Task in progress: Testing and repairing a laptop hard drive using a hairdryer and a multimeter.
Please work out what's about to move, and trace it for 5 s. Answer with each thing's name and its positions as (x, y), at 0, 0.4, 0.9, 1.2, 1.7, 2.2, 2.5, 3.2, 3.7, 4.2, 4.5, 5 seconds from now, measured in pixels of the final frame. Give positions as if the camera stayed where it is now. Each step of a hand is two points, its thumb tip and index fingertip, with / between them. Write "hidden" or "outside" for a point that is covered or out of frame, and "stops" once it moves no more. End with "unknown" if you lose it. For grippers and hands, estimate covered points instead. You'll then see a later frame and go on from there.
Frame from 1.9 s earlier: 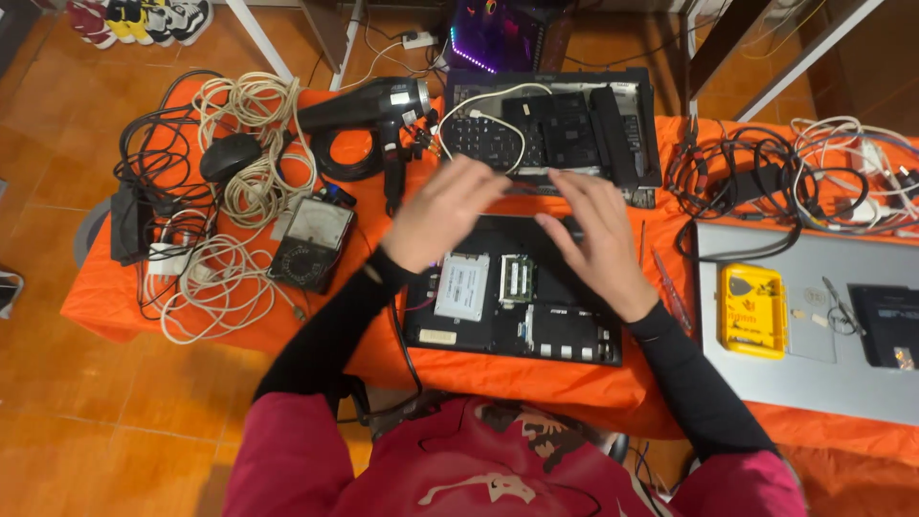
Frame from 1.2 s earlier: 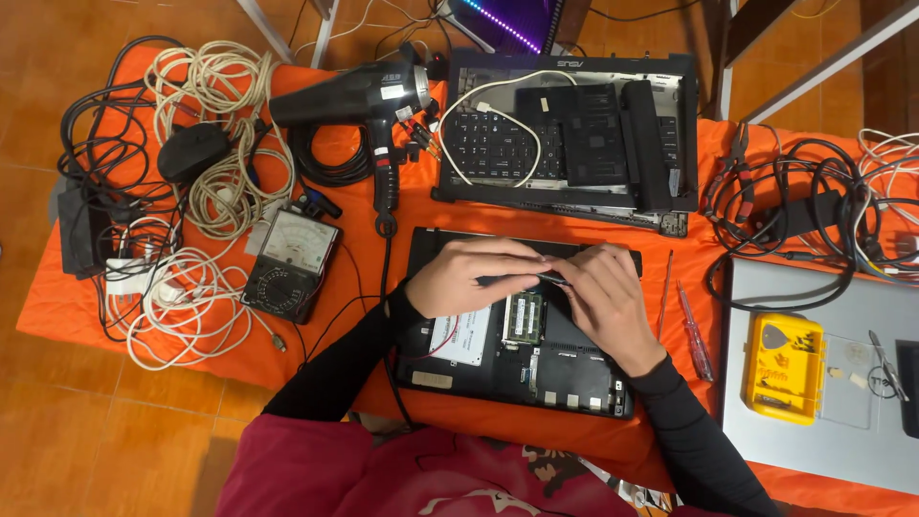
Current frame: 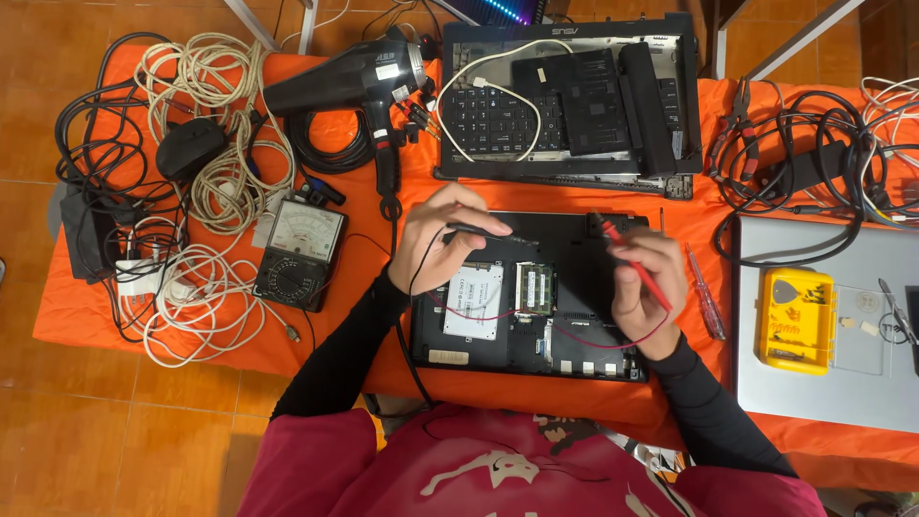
white-labeled laptop hard drive: (474, 300) (474, 300) (474, 300) (466, 303) (489, 296) (501, 297) stops
red multimeter probe: (633, 263) (603, 271) (615, 262) (541, 307) (534, 282) (552, 252) (542, 254) (539, 263) stops
black multimeter probe: (477, 231) (488, 233) (484, 229) (453, 215) (457, 226) (460, 239) (464, 240) (473, 244) (474, 241) stops
left hand: (491, 241)/(503, 223) (489, 229)/(501, 231) (498, 240)/(495, 239) (458, 216)/(465, 219) (460, 221)/(467, 223) (471, 236)/(472, 237) (473, 237)/(473, 238) (484, 243)/(479, 244) (482, 240)/(481, 241) stops
right hand: (623, 266)/(627, 251) (595, 273)/(586, 255) (606, 263)/(600, 262) (527, 325)/(523, 308) (519, 296)/(512, 278) (537, 257)/(537, 254) (532, 257)/(530, 258) (531, 267)/(526, 266) stops

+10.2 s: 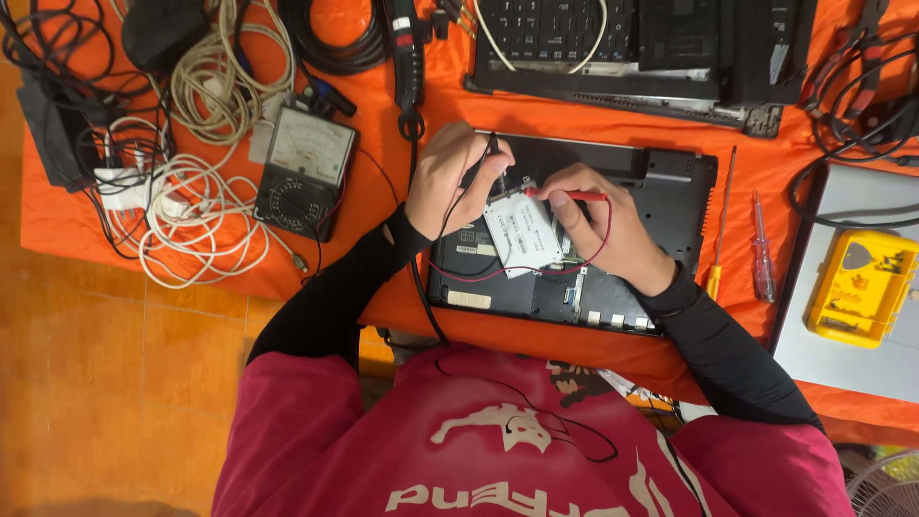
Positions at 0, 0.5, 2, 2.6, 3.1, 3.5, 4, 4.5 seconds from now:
left hand: (505, 157)/(500, 158) (509, 160)/(502, 162) (507, 169)/(497, 166) (507, 176)/(491, 175) (507, 179)/(497, 180) (505, 175)/(493, 177) (512, 174)/(499, 175) (511, 173)/(502, 173)

